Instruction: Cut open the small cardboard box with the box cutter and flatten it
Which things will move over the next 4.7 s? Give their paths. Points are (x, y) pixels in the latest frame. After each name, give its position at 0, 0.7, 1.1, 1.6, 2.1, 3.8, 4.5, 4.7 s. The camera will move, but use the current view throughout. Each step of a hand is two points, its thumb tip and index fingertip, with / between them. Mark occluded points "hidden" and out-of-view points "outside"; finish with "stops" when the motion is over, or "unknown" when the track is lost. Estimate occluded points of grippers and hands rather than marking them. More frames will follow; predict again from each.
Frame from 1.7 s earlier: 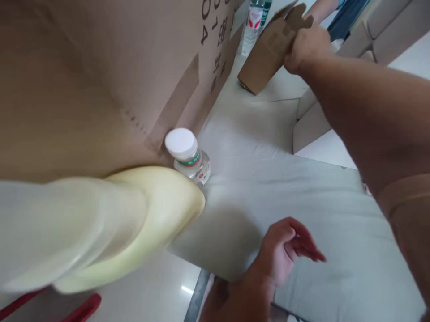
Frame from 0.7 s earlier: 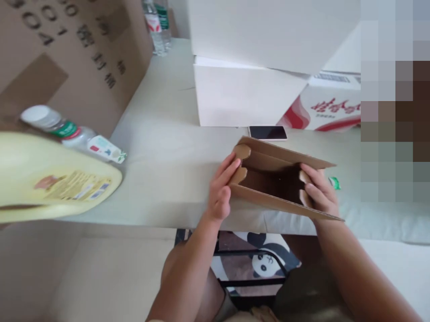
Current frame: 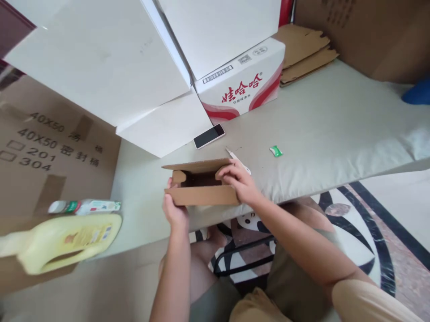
small brown cardboard box: (203, 183) (226, 192) (226, 191) (224, 190) (217, 189) (221, 186) stops
left hand: (165, 195)/(176, 185) (191, 206)/(181, 192) (191, 204)/(189, 191) (188, 206)/(193, 192) (177, 208)/(182, 196) unknown
right hand: (224, 178)/(220, 179) (254, 172)/(249, 175) (249, 179)/(250, 179) (250, 174)/(248, 179) (250, 173)/(242, 158) (241, 187)/(231, 183) (247, 174)/(245, 167) (245, 175)/(243, 165)

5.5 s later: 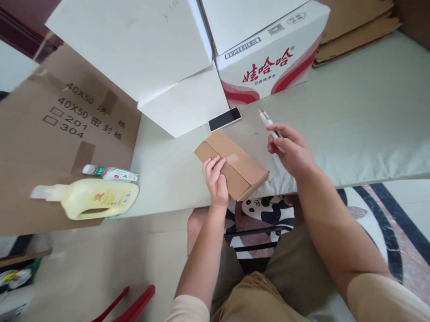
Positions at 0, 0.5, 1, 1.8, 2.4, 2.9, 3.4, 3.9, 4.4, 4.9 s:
white box cutter: (271, 131) (273, 157) (262, 166) (266, 174) (261, 178) (259, 185) (261, 184) (262, 182) (261, 183) (252, 183)
right hand: (270, 142)/(264, 133) (264, 158)/(256, 156) (256, 166)/(249, 168) (257, 173)/(253, 178) (252, 175)/(250, 180) (242, 181)/(246, 187) (246, 178)/(243, 184) (247, 177)/(244, 183) (246, 177)/(244, 183) (239, 176)/(240, 181)

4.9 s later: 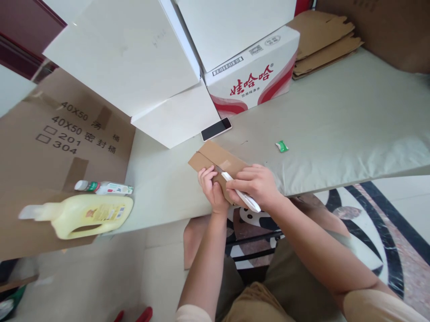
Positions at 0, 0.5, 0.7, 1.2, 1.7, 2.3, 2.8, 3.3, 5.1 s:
small brown cardboard box: (221, 171) (221, 172) (221, 172) (221, 174) (221, 176) (218, 178) (208, 169) (212, 166) (210, 199)
white box cutter: (240, 191) (243, 188) (246, 186) (262, 182) (255, 153) (252, 151) stops
left hand: (214, 182)/(218, 176) (214, 183)/(219, 177) (215, 183)/(219, 177) (214, 184)/(218, 177) (210, 189)/(213, 182) (184, 200)/(190, 193) (186, 195)/(182, 192) (190, 194)/(186, 186) unknown
right hand: (229, 185)/(231, 190) (232, 183)/(230, 188) (235, 185)/(234, 189) (247, 181)/(247, 191) (247, 165)/(248, 147) (240, 168)/(245, 176) (237, 185)/(226, 168) (234, 178)/(233, 168) (254, 152)/(258, 164)

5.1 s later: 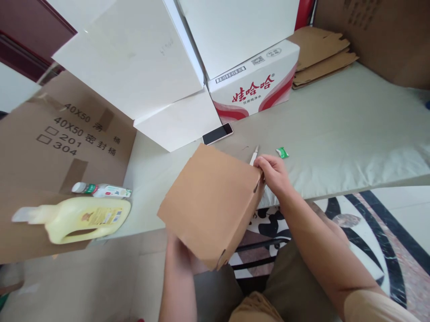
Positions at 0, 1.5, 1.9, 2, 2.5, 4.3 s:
small brown cardboard box: (212, 204) (205, 195) (233, 193) (236, 193) (224, 189) (380, 45)
right hand: (256, 158)/(260, 170) (242, 165)/(244, 149) unknown

